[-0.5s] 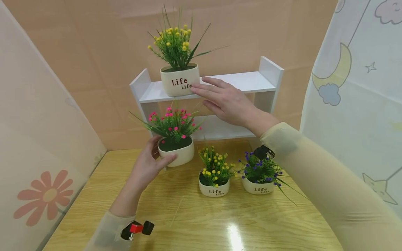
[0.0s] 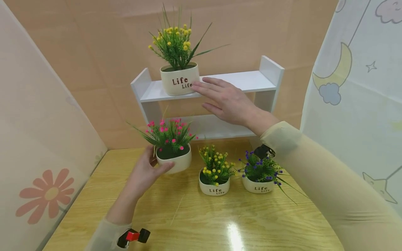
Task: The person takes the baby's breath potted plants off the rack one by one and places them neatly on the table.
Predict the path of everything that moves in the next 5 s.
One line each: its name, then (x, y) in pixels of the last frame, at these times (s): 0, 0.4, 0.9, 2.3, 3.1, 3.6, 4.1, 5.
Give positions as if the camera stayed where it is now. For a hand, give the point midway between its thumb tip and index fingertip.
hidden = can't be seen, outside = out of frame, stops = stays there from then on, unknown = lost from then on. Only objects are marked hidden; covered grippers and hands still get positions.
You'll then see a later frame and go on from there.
pink-flowered plant in a cream pot: (173, 150) (172, 163) (167, 173) (173, 179) stops
left hand: (168, 152) (167, 164) (163, 174) (168, 181) (132, 167) (135, 131) (152, 94) (173, 65)
right hand: (200, 96) (222, 89) (258, 87) (260, 91) stops

